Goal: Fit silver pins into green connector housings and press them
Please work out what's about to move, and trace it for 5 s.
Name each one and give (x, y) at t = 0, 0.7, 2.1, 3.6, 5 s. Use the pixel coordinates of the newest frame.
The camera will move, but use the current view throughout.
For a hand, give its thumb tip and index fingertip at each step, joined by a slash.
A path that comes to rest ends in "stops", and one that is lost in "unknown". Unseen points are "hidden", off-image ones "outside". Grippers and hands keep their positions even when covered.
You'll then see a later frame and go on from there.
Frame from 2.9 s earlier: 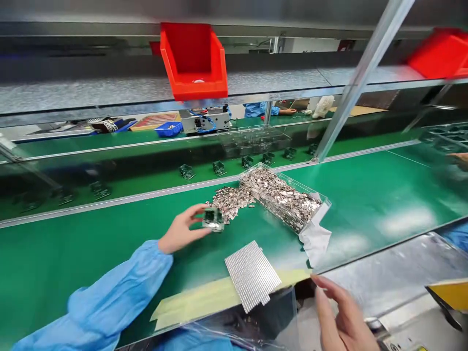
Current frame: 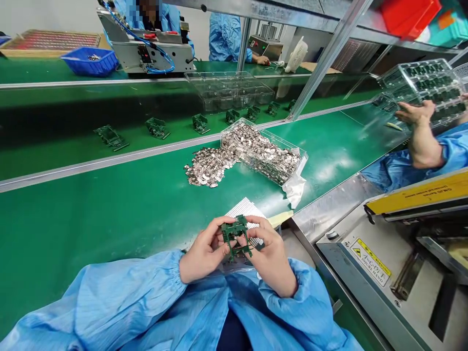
green connector housing: (236, 237) (230, 236) (255, 210) (262, 223) (280, 246)
left hand: (235, 244)/(235, 223) (230, 238)/(228, 224) (254, 215)/(253, 201) (255, 229)/(253, 213) (271, 248)/(269, 229)
right hand: (240, 237)/(240, 243) (234, 235)/(236, 239) (261, 244)/(254, 257) (263, 228)/(263, 229) (296, 254)/(296, 236)

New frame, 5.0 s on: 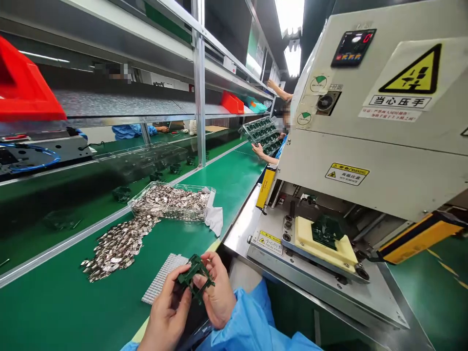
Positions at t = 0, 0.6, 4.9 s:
green connector housing: (196, 277) (322, 295) hidden
left hand: (192, 286)/(190, 268) (308, 295)/(318, 265) outside
right hand: (197, 274)/(204, 258) (323, 316)/(331, 277) (147, 241)/(152, 242)

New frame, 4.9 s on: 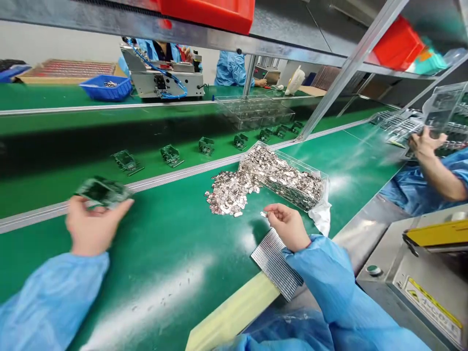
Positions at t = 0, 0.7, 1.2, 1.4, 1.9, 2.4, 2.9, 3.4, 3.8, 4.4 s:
green connector housing: (104, 193) (244, 230) (243, 230) (244, 232) (266, 246) (280, 254) (281, 260) (288, 271) (289, 273) (285, 275)
left hand: (147, 206)/(117, 199) (262, 241)/(243, 232) (259, 245)/(240, 234) (260, 245)/(240, 233) (283, 264)/(259, 245) (296, 274)/(276, 246) (295, 283)/(276, 249) (294, 288)/(285, 259) (293, 286)/(287, 261) (285, 278)/(277, 258)
right hand: (266, 212)/(263, 212) (256, 268)/(244, 251) (305, 242)/(293, 238) (349, 274)/(337, 274) (285, 302)/(271, 294) (289, 312)/(280, 308) (314, 296)/(308, 286) (298, 277)/(295, 279) (294, 274)/(294, 280) (294, 277)/(292, 278)

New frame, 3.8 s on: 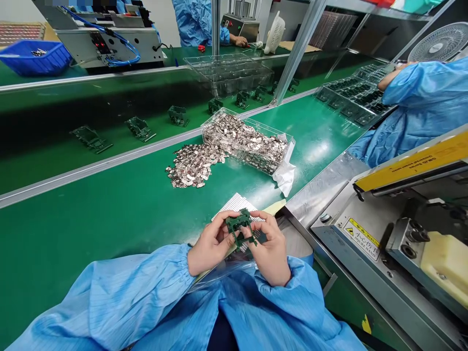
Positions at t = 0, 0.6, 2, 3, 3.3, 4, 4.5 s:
green connector housing: (241, 227) (237, 230) (239, 238) (248, 209) (249, 209) (250, 212) (253, 218)
left hand: (241, 237)/(240, 218) (237, 232)/(235, 217) (235, 241)/(237, 225) (247, 214)/(244, 199) (249, 214)/(244, 198) (248, 219)/(246, 204) (246, 222)/(247, 208)
right hand: (245, 227)/(246, 232) (244, 230)/(243, 231) (244, 237)/(246, 241) (257, 235)/(250, 248) (252, 240)/(249, 253) (259, 222)/(256, 220) (254, 217)/(253, 220)

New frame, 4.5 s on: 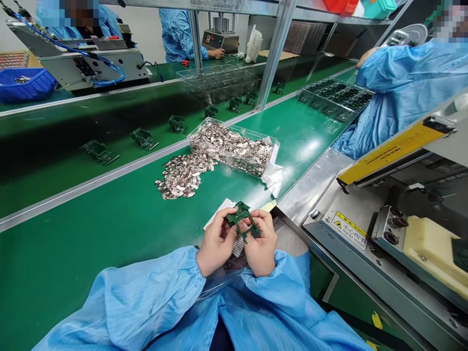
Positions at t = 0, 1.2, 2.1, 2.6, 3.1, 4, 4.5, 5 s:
green connector housing: hidden outside (347, 249) (329, 242) (90, 174) outside outside hidden
green connector housing: (243, 221) outside outside hidden hidden hidden hidden hidden
green connector housing: hidden hidden hidden hidden hidden outside outside (200, 231)
left hand: (237, 227)/(236, 212) outside (327, 253)/(331, 226) (326, 251)/(327, 227) (103, 174)/(83, 169) outside (33, 201)/outside (211, 246)/(194, 221)
right hand: (243, 221)/(242, 224) outside unknown

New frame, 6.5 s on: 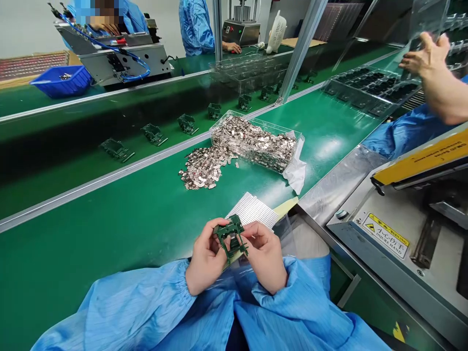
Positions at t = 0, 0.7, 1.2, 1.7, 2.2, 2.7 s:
green connector housing: (232, 239) (262, 237) (266, 211) (264, 209) (267, 214) (271, 220)
left hand: (234, 237)/(229, 224) (262, 239)/(256, 223) (265, 215)/(261, 201) (265, 213)/(258, 199) (266, 220)/(263, 205) (264, 222)/(264, 210)
right hand: (237, 236)/(242, 239) (283, 241)/(278, 242) (272, 231)/(264, 245) (265, 244)/(265, 256) (275, 219)/(271, 218) (270, 216)/(275, 221)

